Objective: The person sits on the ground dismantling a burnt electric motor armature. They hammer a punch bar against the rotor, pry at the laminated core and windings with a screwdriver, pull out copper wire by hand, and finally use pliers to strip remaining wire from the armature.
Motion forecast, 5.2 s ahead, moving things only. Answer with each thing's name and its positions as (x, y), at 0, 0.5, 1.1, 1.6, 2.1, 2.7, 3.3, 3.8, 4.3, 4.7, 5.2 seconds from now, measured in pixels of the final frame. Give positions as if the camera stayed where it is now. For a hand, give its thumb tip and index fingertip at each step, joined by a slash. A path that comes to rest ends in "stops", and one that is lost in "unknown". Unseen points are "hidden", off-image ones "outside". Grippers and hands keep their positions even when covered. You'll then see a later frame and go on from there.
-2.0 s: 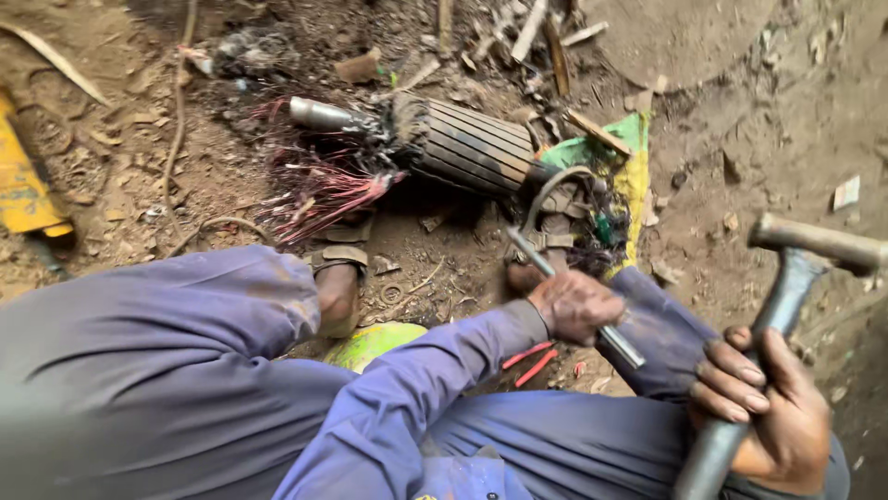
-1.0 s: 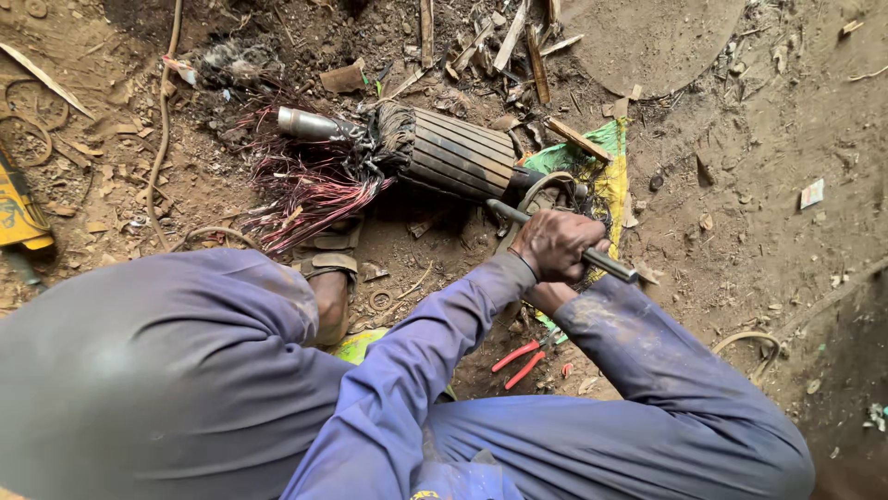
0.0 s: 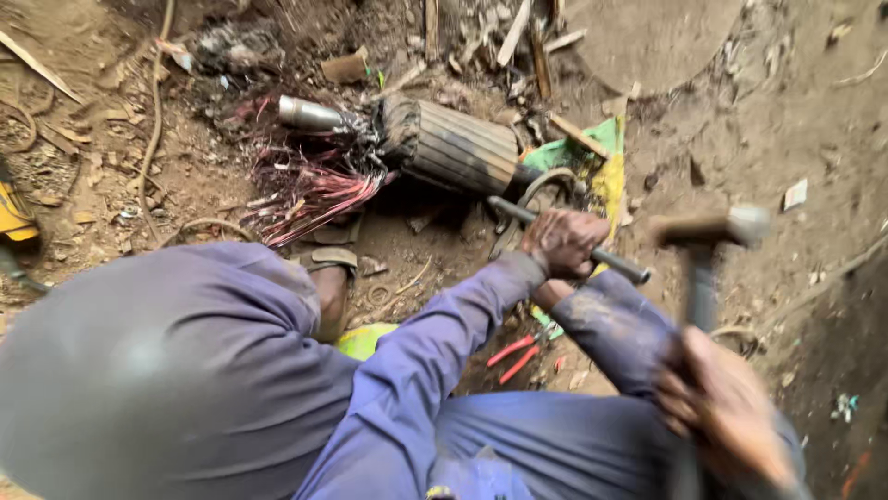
steel hammer: (698, 299) (682, 297) (651, 305) (773, 361) (749, 342) (759, 370) hidden hidden (747, 369) (719, 364) (716, 359)
steel punch bar: (569, 239) (570, 230) (562, 231) (554, 272) (552, 265) (566, 244) (564, 236) (558, 233) (546, 272) (539, 266) (537, 266)
left hand: (592, 240)/(589, 232) (592, 236)/(588, 226) (590, 231)/(580, 229) (589, 284)/(580, 282) (582, 277)/(581, 273) (598, 250)/(593, 247) (592, 250)/(587, 240) (581, 239)/(581, 232) (567, 286)/(577, 281) (561, 287)/(566, 278) (554, 291)/(560, 277)
right hand: (719, 338)/(687, 360) (659, 328)/(637, 353) (656, 337)/(633, 368) (749, 396)/(734, 372) (732, 386)/(713, 367) (710, 402)/(700, 381) (585, 358)/(584, 357) (558, 333)/(559, 339) (721, 402)/(699, 394) (707, 393)/(685, 389) (701, 389)/(679, 385)

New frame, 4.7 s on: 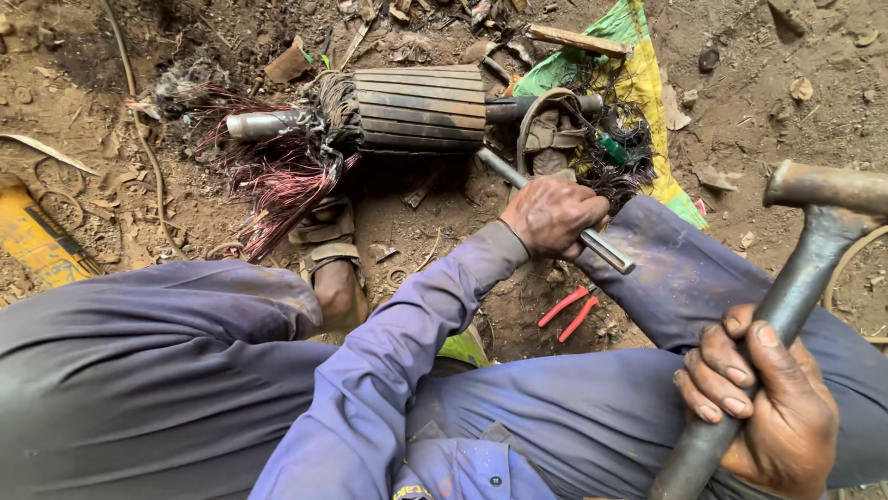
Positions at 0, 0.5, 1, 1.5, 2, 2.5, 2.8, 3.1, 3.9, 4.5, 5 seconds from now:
steel hammer: (791, 292) (787, 285) (785, 301) (711, 269) (678, 260) (860, 267) (813, 274) (807, 271) hidden hidden (793, 204)
steel punch bar: (555, 211) (554, 211) (560, 190) (563, 172) (563, 197) (557, 228) (559, 223) (553, 206) (559, 155) (577, 142) (579, 177)
left hand: (587, 229)/(590, 217) (581, 235)/(583, 218) (587, 209)/(602, 190) (596, 183)/(602, 166) (589, 217)/(593, 200) (584, 249)/(587, 230) (595, 239)/(596, 228) (589, 219)/(594, 209) (599, 158)/(597, 144) (624, 140)/(622, 135) (620, 184)/(622, 171)
right hand: (777, 333)/(741, 332) (768, 328)/(733, 327) (749, 340)/(733, 348) (673, 327)/(675, 342) (654, 316)/(662, 337) (851, 334)/(807, 337) (819, 339)/(781, 346) (810, 335)/(774, 340) (713, 277)/(702, 261) (517, 216)/(516, 200) (757, 244)/(735, 268)

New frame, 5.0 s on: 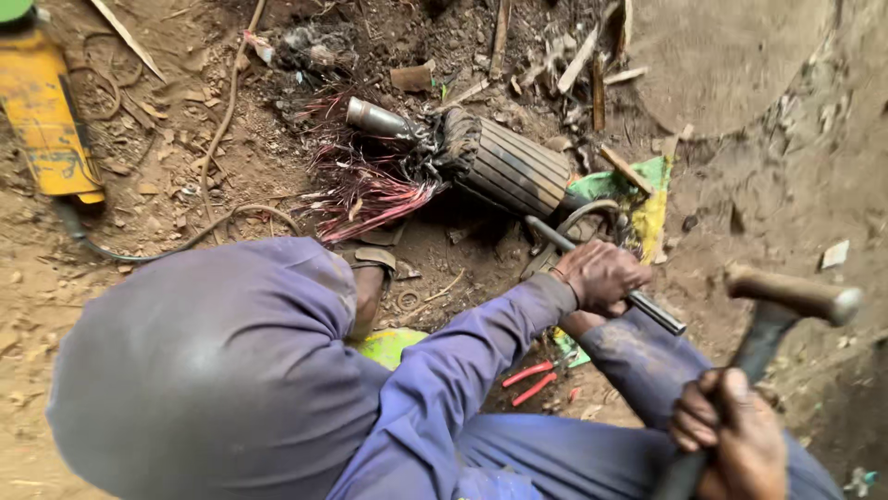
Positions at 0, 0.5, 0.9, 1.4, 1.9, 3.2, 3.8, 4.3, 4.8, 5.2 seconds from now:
steel hammer: (753, 354) (782, 381) (780, 342) (592, 340) (635, 304) stops
steel punch bar: (605, 275) (514, 272) (495, 255) (486, 251) stops
motor armature with copper windings: (499, 164) (499, 164) (499, 164) (504, 157) (536, 131) (522, 143) (522, 134) stops
left hand: (625, 291)/(632, 282) (547, 284)/(540, 272) (493, 234)/(492, 230) (480, 175)/(478, 131) (509, 120)/(495, 95) (499, 102)/(492, 99) (423, 131)/(429, 76) (414, 116)/(443, 80) (406, 118)/(437, 85) (408, 110)/(432, 85)
right hand: (725, 375)/(702, 388) (797, 422)/(762, 403) (773, 429)/(762, 424) (566, 347)/(565, 355) (586, 215)/(602, 205) (536, 207)/(554, 198) (539, 210)/(556, 199) (541, 216)/(559, 201) (541, 213)/(559, 200) (536, 220)/(548, 210)

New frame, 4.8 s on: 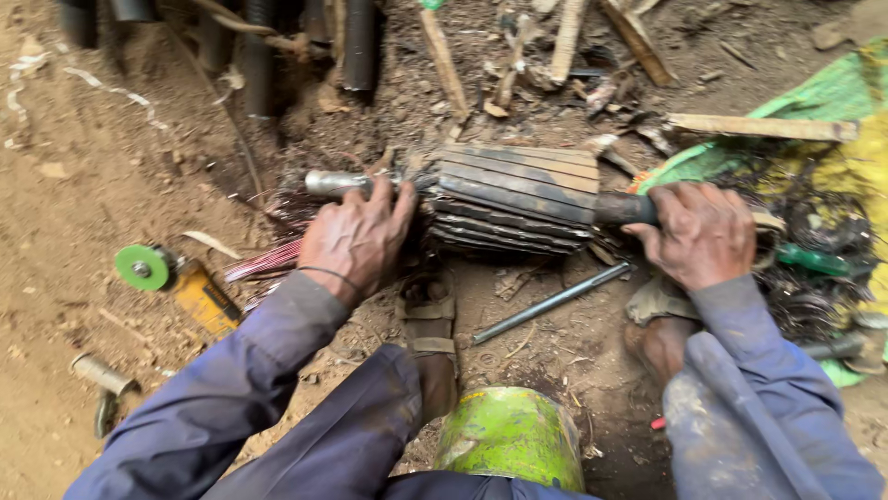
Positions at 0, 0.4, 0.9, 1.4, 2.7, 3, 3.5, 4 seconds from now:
steel hammer: (832, 347) (832, 347) (832, 347) (832, 347) (832, 347) (832, 347) (832, 347) (739, 353)
motor armature with copper windings: (502, 199) (493, 196) (484, 194) (497, 198) (498, 197) (497, 197) (505, 197) (505, 197)
green-handled screwdriver: (796, 257) (796, 257) (796, 257) (793, 252) (662, 290) (661, 289) (664, 288) (623, 291)
left hand: (379, 234)/(401, 179) (375, 229)/(396, 181) (369, 228)/(383, 183) (392, 232)/(400, 179) (405, 240)/(399, 181) (382, 226)/(398, 185) (553, 315)/(581, 275) (655, 334)/(668, 319)
right hand: (627, 226)/(654, 197) (611, 247)/(624, 231) (643, 276)/(638, 260) (805, 264)/(816, 253) (683, 325)/(682, 291) (687, 319)/(683, 288) (687, 318)/(705, 266) (766, 344)/(781, 353)

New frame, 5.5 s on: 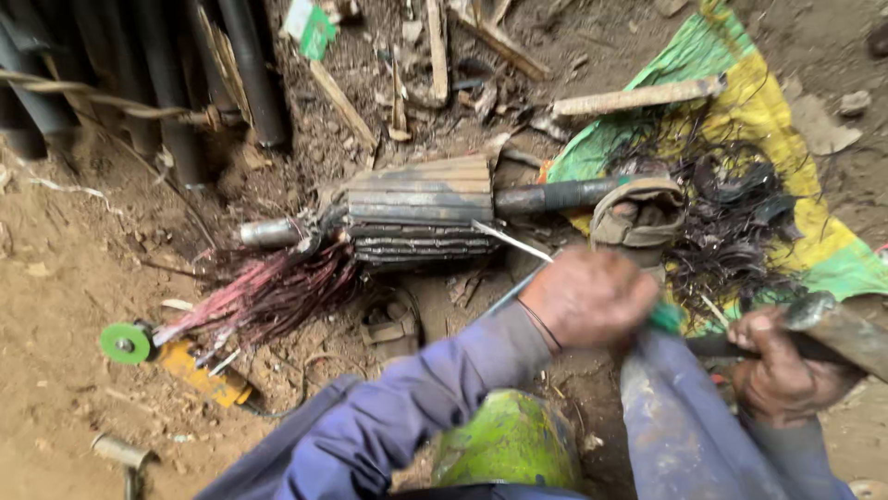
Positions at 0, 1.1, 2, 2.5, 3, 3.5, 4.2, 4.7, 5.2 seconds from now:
steel hammer: (798, 337) (799, 365) (759, 346) (734, 332) (806, 336) (798, 338) (757, 312) (653, 281) (690, 288)
green-handled screwdriver: (576, 269) (556, 269) (581, 287) (572, 277) (572, 262) (540, 255) (524, 246) (502, 241) (493, 241)
left hand: (628, 294)/(624, 279) (606, 290)/(598, 281) (624, 319)/(622, 304) (617, 310)/(615, 293) (612, 283)/(611, 266) (584, 277)/(583, 258) (561, 272)/(561, 254) (541, 262)/(545, 243) (523, 263)/(527, 237)
right hand: (760, 319)/(770, 326) (793, 350)/(785, 341) (726, 320)/(730, 311) (700, 320)/(705, 307) (733, 325)/(740, 307) (719, 338)/(724, 319) (681, 307)/(684, 283) (628, 298)/(620, 278) (637, 292)/(631, 265)

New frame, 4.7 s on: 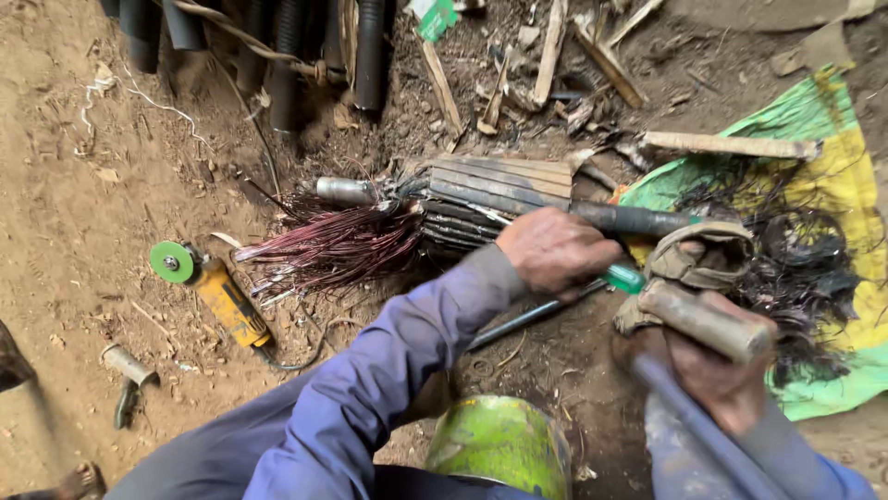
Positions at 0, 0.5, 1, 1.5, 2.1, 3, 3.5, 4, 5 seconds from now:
steel hammer: (701, 322) (742, 336) (740, 318) (770, 364) (765, 319) (746, 308) (738, 303) (739, 314) (760, 313)
green-handled screwdriver: (558, 250) (546, 248) (524, 240) (534, 249) (547, 265) (637, 301) (599, 263) (629, 288) (613, 277)
left hand: (590, 279)/(600, 261) (570, 276)/(581, 252) (555, 272)/(555, 255) (562, 274)/(559, 258) (578, 287)/(567, 276) (659, 343)/(674, 323) (631, 299)/(661, 274) (658, 317)/(660, 307) (654, 307)/(653, 290)
right hand: (669, 334)/(667, 312) (683, 328)/(685, 301) (688, 324)/(694, 298) (707, 338)/(715, 307) (717, 299)/(731, 268) (712, 366)/(723, 333) (632, 294)/(645, 258) (665, 332)/(678, 326) (658, 320)/(671, 297)

